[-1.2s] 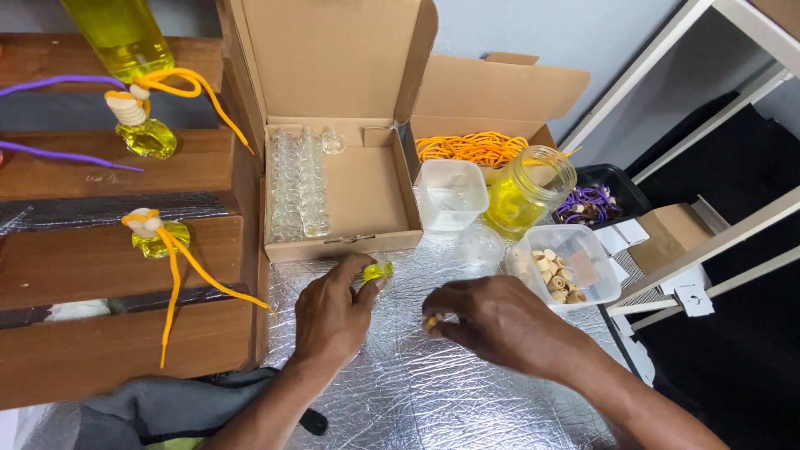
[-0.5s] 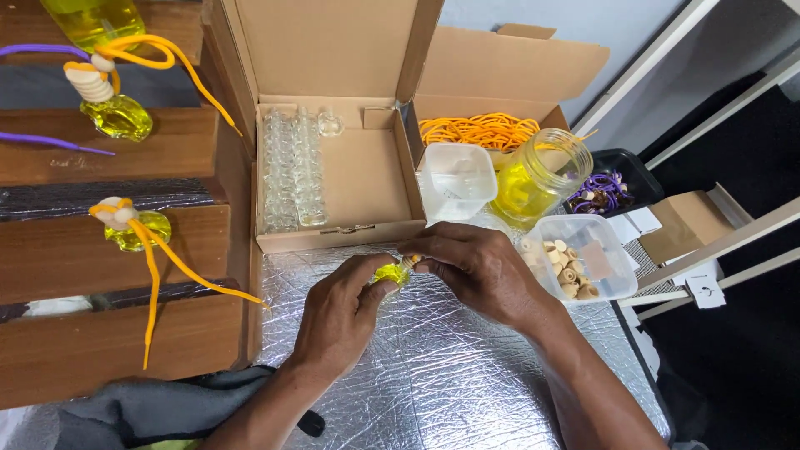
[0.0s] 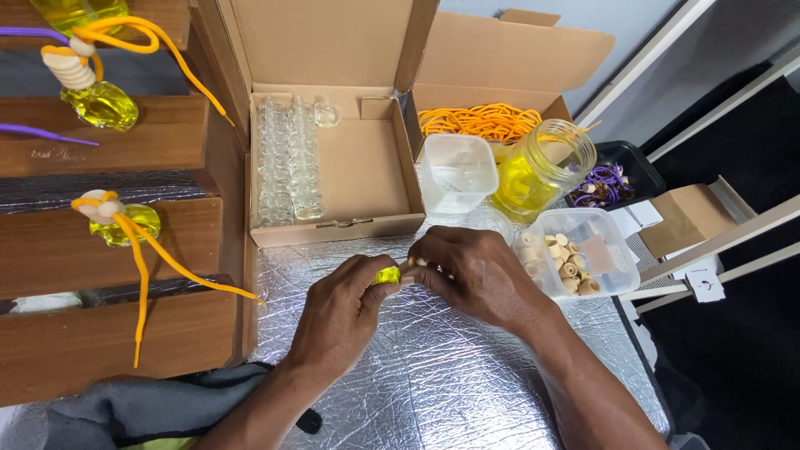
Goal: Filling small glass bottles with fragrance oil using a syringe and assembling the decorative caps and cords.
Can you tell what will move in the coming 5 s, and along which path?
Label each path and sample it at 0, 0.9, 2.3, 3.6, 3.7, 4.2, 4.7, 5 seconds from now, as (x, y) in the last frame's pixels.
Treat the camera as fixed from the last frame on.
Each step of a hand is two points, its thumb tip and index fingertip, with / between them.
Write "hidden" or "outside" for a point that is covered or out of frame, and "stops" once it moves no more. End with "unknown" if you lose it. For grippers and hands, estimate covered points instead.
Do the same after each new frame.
small glass bottle of yellow oil: (386, 275) (389, 279) (387, 282) (380, 291) (378, 291) (379, 274) (384, 291) (387, 291)
wooden cap with orange cord: (414, 264) (411, 273) (409, 273) hidden hidden (394, 261) (403, 283) (404, 280)
left hand: (393, 285)/(393, 261) (391, 288)/(393, 266) (393, 292)/(394, 272) (400, 304)/(398, 287) (396, 304)/(395, 282) (397, 283)/(400, 265) (413, 296)/(407, 283) (409, 295)/(419, 287)
right hand: (404, 271)/(417, 265) (408, 280)/(413, 270) (407, 279)/(413, 275) (395, 288)/(407, 287) (395, 290)/(406, 287) (422, 258)/(426, 257) (409, 276)/(418, 277) (407, 281)/(419, 286)

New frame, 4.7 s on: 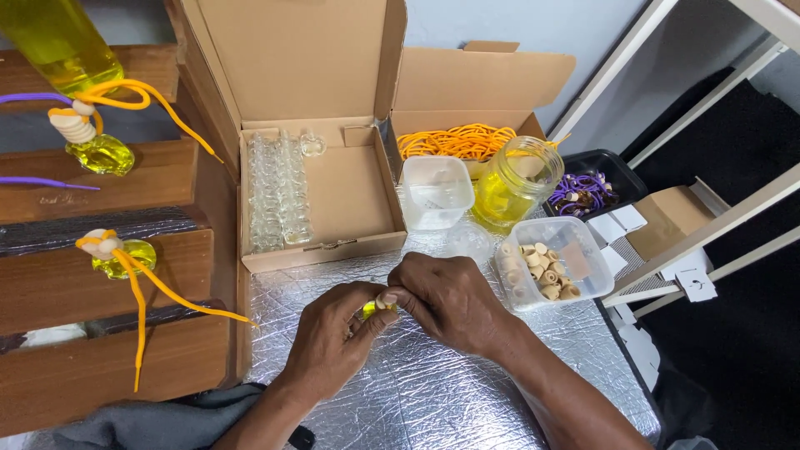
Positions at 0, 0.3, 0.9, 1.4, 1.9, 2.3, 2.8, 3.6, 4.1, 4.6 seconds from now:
small glass bottle of yellow oil: (369, 309) (372, 308) (379, 307) (359, 291) (364, 297) (368, 298) (364, 296) (367, 305) (363, 304) (381, 314)
wooden cap with orange cord: (385, 300) (385, 297) (386, 292) (361, 280) (378, 290) (379, 290) (371, 283) (378, 292) (376, 290) (384, 294)
left hand: (395, 312)/(392, 299) (389, 310)/(401, 303) (395, 313)/(398, 283) (371, 291)/(368, 275) (385, 307)/(373, 273) (389, 309)/(371, 264) (381, 304)/(367, 266) (390, 312)/(375, 277) (386, 302)/(380, 293) (383, 306)/(385, 286)
right hand: (387, 292)/(397, 294) (385, 297)/(399, 302) (400, 267)/(406, 267) (582, 237)/(569, 226) (384, 295)/(383, 259) (384, 292)/(378, 270) (388, 282)/(392, 271) (373, 292)/(384, 291) (385, 275)/(411, 294) (383, 284)/(407, 300)

